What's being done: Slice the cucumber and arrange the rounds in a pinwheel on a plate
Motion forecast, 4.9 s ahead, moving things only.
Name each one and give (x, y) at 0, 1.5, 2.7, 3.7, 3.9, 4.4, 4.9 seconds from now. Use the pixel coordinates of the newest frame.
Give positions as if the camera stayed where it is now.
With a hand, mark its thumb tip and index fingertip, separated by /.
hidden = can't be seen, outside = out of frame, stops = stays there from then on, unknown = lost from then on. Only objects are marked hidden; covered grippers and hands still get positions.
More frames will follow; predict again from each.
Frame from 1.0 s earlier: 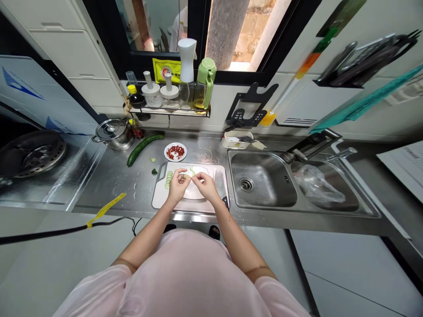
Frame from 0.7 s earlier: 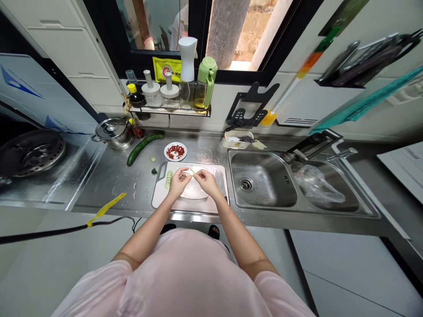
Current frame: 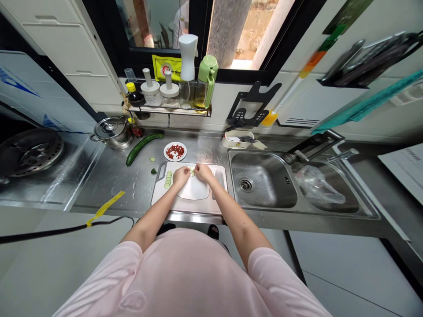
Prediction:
left hand: (189, 172)/(190, 171) (190, 175)/(194, 172) (190, 176)/(193, 173) (165, 188)/(163, 186) (165, 190)/(161, 189) (168, 188)/(164, 188) (168, 187)/(164, 187)
right hand: (196, 170)/(196, 170) (198, 171)/(198, 170) (196, 174)/(196, 174) (206, 193)/(204, 193) stops

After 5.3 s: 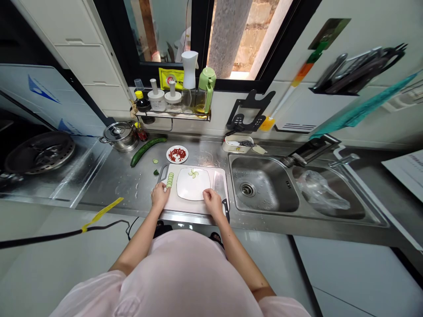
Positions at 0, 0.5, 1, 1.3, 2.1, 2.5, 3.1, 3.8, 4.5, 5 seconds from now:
thin cucumber slice: (167, 188) (168, 185) (180, 178) (185, 180) (191, 180) (191, 180) (191, 180) (198, 181) (203, 183) (204, 182)
left hand: (169, 188)/(165, 187) (168, 185)/(166, 184) (179, 179)/(177, 175) (183, 181)/(181, 175) (187, 179)/(189, 188) (190, 176)/(192, 183) (192, 181)/(190, 182) (197, 179)/(195, 178) (204, 182)/(201, 180) (203, 181)/(202, 179)
right hand: (205, 193)/(203, 194) (206, 193)/(204, 195) (201, 186)/(199, 186) (193, 181)/(192, 179) (195, 176)/(194, 179) (195, 178)/(194, 180) (195, 179)/(194, 181) (201, 181)/(199, 182) (205, 183)/(204, 184) (206, 184)/(206, 185)

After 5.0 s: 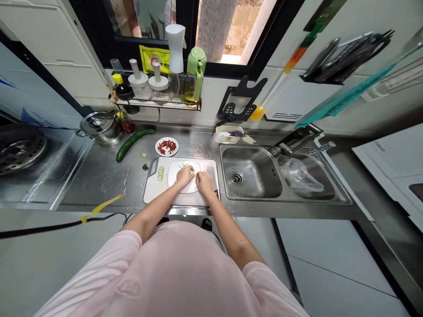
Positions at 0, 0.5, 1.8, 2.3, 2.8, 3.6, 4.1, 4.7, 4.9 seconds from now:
left hand: (194, 174)/(193, 172) (195, 175)/(195, 172) (195, 174)/(194, 171) (195, 173)/(194, 171) (194, 174)/(194, 171) (188, 188)/(188, 186) (178, 189)/(179, 187) (160, 180)/(156, 178) (161, 180)/(157, 179)
right hand: (198, 177)/(197, 177) (197, 179)/(197, 179) (198, 179)/(198, 178) (197, 178)/(197, 177) (198, 179)/(198, 176) (198, 179)/(197, 178) (198, 179)/(197, 179) (199, 183)/(198, 180) (200, 185)/(199, 183)

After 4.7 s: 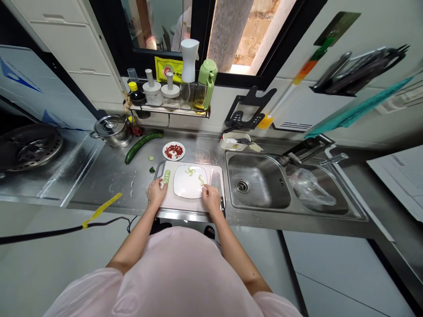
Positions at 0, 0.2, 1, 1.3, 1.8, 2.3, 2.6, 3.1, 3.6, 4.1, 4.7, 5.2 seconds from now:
thin cucumber slice: (165, 181) (165, 182) (166, 182) (171, 182) (186, 189) (184, 187) (183, 189) (184, 188) (185, 188) (185, 187) stops
left hand: (166, 184)/(162, 181) (167, 184)/(163, 182) (164, 184)/(164, 183) (170, 183)/(169, 182) (186, 189)/(185, 187) (183, 185)/(185, 190) (182, 185)/(188, 195) (183, 184)/(187, 194) (185, 187)/(184, 189) (187, 189)/(183, 185) (187, 186)/(183, 179) (188, 185)/(185, 178)
right hand: (205, 189)/(204, 186) (206, 191)/(204, 188) (205, 193)/(204, 190) (198, 188)/(197, 186) (188, 186)/(187, 186) (187, 185)/(187, 187) (186, 188)/(185, 189) (187, 188)/(185, 189) (187, 188)/(186, 190) (189, 189)/(188, 190) (188, 188)/(189, 187) (190, 188)/(190, 187)

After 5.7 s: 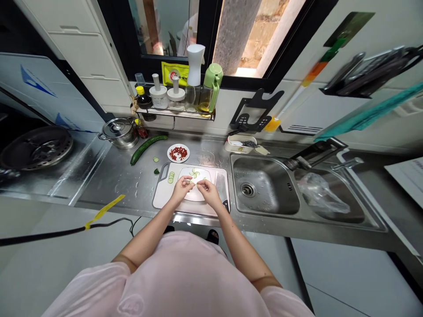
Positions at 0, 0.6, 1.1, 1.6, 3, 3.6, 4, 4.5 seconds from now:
thin cucumber slice: (194, 183) (202, 180) (204, 182) stops
left hand: (195, 184)/(192, 179) (200, 181)/(198, 178) (202, 183)/(201, 181) (200, 183)/(202, 182) (204, 182)/(203, 181) stops
right hand: (199, 185)/(198, 184) (206, 180)/(204, 179) (209, 180)/(207, 181) (209, 180)/(207, 181) (207, 187)/(206, 187) (212, 184)/(211, 183) stops

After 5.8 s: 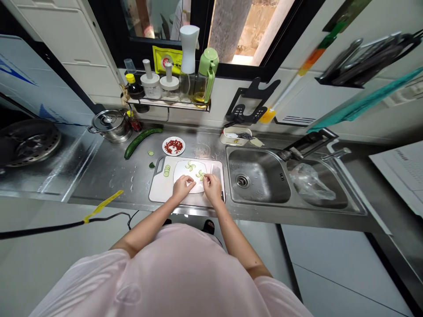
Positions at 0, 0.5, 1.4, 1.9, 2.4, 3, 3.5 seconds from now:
thin cucumber slice: (166, 174) (166, 174) (165, 174) (172, 175) (189, 186) stops
left hand: (194, 183)/(193, 182) (179, 190)/(178, 190) (168, 175)/(164, 174) (173, 175)/(170, 176) (190, 187)/(189, 185) (187, 181)/(187, 183) (186, 181)/(189, 189)
right hand: (205, 178)/(203, 178) (205, 187)/(202, 186) (205, 189)/(202, 189) (202, 187)/(200, 186) (191, 185)/(188, 186) stops

